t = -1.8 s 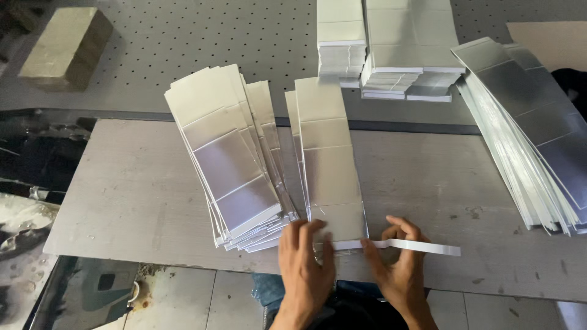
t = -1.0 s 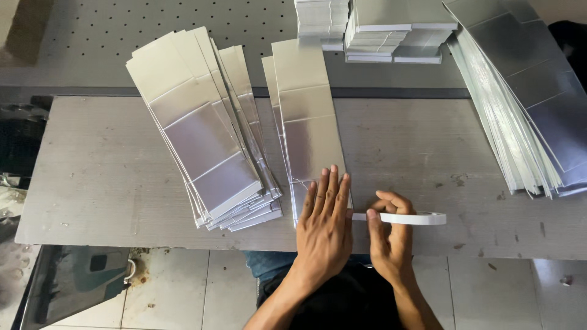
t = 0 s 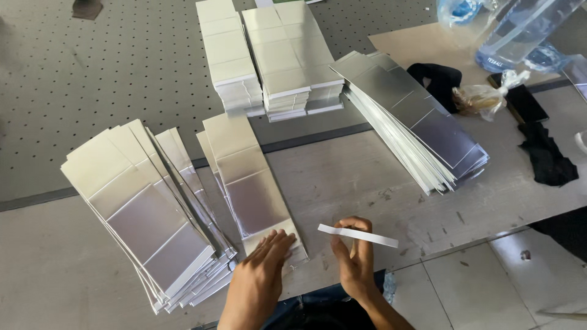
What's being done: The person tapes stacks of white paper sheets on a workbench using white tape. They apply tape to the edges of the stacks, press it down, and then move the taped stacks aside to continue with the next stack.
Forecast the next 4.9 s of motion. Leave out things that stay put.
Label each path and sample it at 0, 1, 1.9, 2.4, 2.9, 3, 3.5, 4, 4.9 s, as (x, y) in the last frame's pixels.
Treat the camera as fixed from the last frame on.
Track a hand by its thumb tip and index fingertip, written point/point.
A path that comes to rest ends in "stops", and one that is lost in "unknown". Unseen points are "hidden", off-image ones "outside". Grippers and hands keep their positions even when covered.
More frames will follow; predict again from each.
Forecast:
white tape roll: (369, 237) (367, 238) (331, 282) (325, 295) (311, 297) (327, 280) (314, 261) (313, 258) (334, 246)
creased silver sheet: (252, 185) (149, 193) (144, 204) stops
left hand: (283, 255)/(293, 237) (190, 260)/(188, 250) (286, 295)/(277, 305) (270, 301)/(264, 301) (261, 306)/(264, 310) (263, 300)/(257, 303) (243, 288)/(254, 266) (243, 283)/(253, 265) (257, 277)/(254, 266)
right hand: (336, 238)/(341, 226) (335, 240)/(337, 231) (295, 300)/(294, 274) (288, 310)/(289, 289) (277, 301)/(300, 272) (291, 280)/(305, 254) (277, 264)/(277, 242) (277, 262)/(272, 240) (299, 262)/(298, 234)

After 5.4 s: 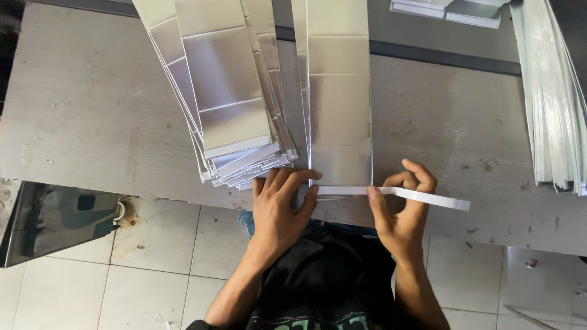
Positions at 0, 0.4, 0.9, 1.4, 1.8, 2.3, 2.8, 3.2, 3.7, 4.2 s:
white tape roll: (433, 199) (431, 198) (430, 196) (430, 197) (433, 215) (463, 235) (456, 233) (451, 229) (436, 215) (405, 222)
creased silver sheet: (339, 88) (339, 88) (339, 88) (339, 88) (339, 88) (341, 86) (231, 56) (230, 51) (235, 57) (235, 57)
left hand: (316, 189)/(318, 177) (316, 190)/(320, 177) (321, 185)/(323, 177) (366, 186)/(378, 147) (370, 182)/(375, 143) (359, 200)/(373, 164) (165, 143)/(183, 114) (264, 158)/(271, 142) (347, 219)/(347, 199) (353, 237)/(355, 234)
right hand: (371, 189)/(403, 165) (366, 186)/(399, 164) (366, 185)/(396, 164) (383, 185)/(393, 165) (384, 196)/(400, 186) (422, 210)/(439, 210) (414, 210)/(431, 210) (408, 219)/(430, 204) (403, 242)/(437, 177) (379, 271)/(379, 193)

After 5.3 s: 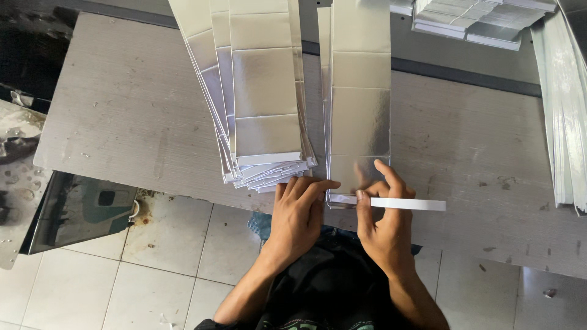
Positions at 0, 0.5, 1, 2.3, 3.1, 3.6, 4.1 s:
white tape roll: (409, 204) (409, 204) (422, 207) (447, 213) (450, 214) (500, 256) (480, 222)
left hand: (319, 195)/(337, 184) (329, 193)/(338, 184) (336, 194)/(337, 182) (356, 195)/(341, 184) (388, 191)/(398, 155) (388, 194)/(397, 158) (393, 214)/(397, 188)
right hand: (362, 193)/(377, 166) (362, 192)/(374, 164) (365, 195)/(380, 163) (379, 196)/(417, 173) (406, 195)/(417, 175) (459, 227)/(479, 226) (442, 212)/(462, 192)

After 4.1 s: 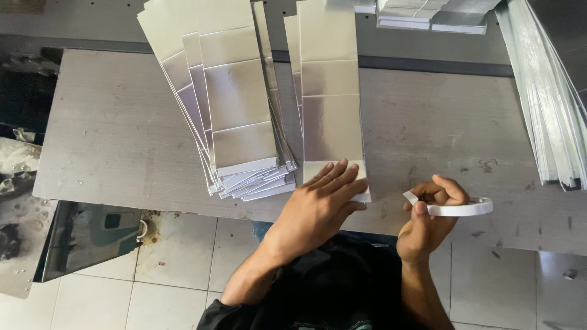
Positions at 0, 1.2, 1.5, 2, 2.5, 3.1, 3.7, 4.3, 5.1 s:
white tape roll: (457, 207) (417, 209) (392, 226) (389, 222) (381, 201) (379, 203) (379, 204) (431, 200) (426, 204)
creased silver sheet: (331, 103) (223, 88) stops
left hand: (371, 208)/(371, 183) (280, 176)/(266, 150) (338, 223)/(333, 217) (316, 221)/(315, 222) (300, 198)/(314, 185) (306, 195)/(316, 185) (315, 195)/(314, 184) (316, 196)/(317, 185) (320, 194)/(318, 184)
right hand: (419, 201)/(439, 179) (346, 215)/(381, 182) (351, 266)/(347, 217) (344, 216)/(366, 188) (335, 190)/(344, 164) (333, 191)/(339, 168) (332, 191)/(336, 168) (384, 187)/(407, 163) (361, 192)/(395, 167)

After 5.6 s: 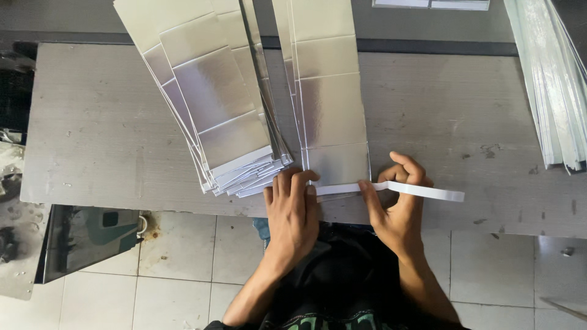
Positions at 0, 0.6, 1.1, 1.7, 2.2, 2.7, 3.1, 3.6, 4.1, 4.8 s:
white tape roll: (427, 192) (427, 193) (493, 235) (498, 166) (464, 163) stops
creased silver sheet: (330, 88) (330, 88) (330, 88) (331, 89) (323, 77) (320, 79) (219, 78) (214, 74) (206, 79) hidden
stack of taped silver sheets: (209, 92) (209, 92) (209, 92) (209, 92) (209, 92) (209, 92) (209, 92) (202, 90) (198, 98) (114, 150)
left hand: (311, 188)/(317, 179) (365, 179)/(361, 139) (380, 181)/(363, 141) (368, 192)/(366, 166) (332, 185)/(331, 164) (351, 220)/(340, 193) (174, 158)/(151, 121) (160, 160)/(145, 125) (175, 167)/(156, 128) (24, 214)/outside
right hand: (361, 182)/(392, 157) (379, 182)/(388, 159) (437, 221)/(457, 217) (458, 169)/(460, 167) (334, 207)/(357, 155) (339, 162)/(340, 111) (255, 141)/(253, 89) (226, 89)/(255, 80) (194, 113)/(238, 84) (201, 114)/(138, 118)

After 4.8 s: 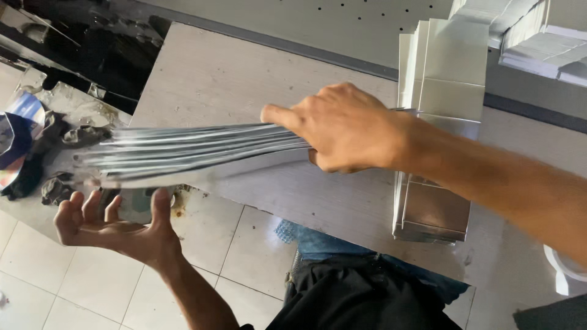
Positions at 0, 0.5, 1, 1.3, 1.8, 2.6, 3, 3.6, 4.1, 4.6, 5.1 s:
stack of taped silver sheets: (243, 143) (257, 143) (262, 150) (255, 157) (255, 146) (264, 149) (266, 151) (265, 153) (267, 151) (265, 149) (264, 145)
left hand: (160, 184)/(71, 204) (255, 169)/(230, 117) (215, 181)/(161, 118) (171, 193)/(121, 129) (184, 180)/(129, 123) (195, 186)/(152, 141) (188, 185)/(155, 157) (185, 185)/(157, 160) (181, 187)/(155, 165) (186, 183)/(158, 157) (180, 186)/(154, 153)
right hand: (333, 132)/(272, 119) (302, 166)/(277, 104) (326, 157)/(327, 119) (326, 164)/(328, 123) (350, 174)/(379, 92) (363, 175)/(396, 116) (363, 178)/(384, 118) (359, 168)/(381, 113) (360, 170)/(385, 112) (355, 162)/(374, 134) (357, 173)/(388, 93)

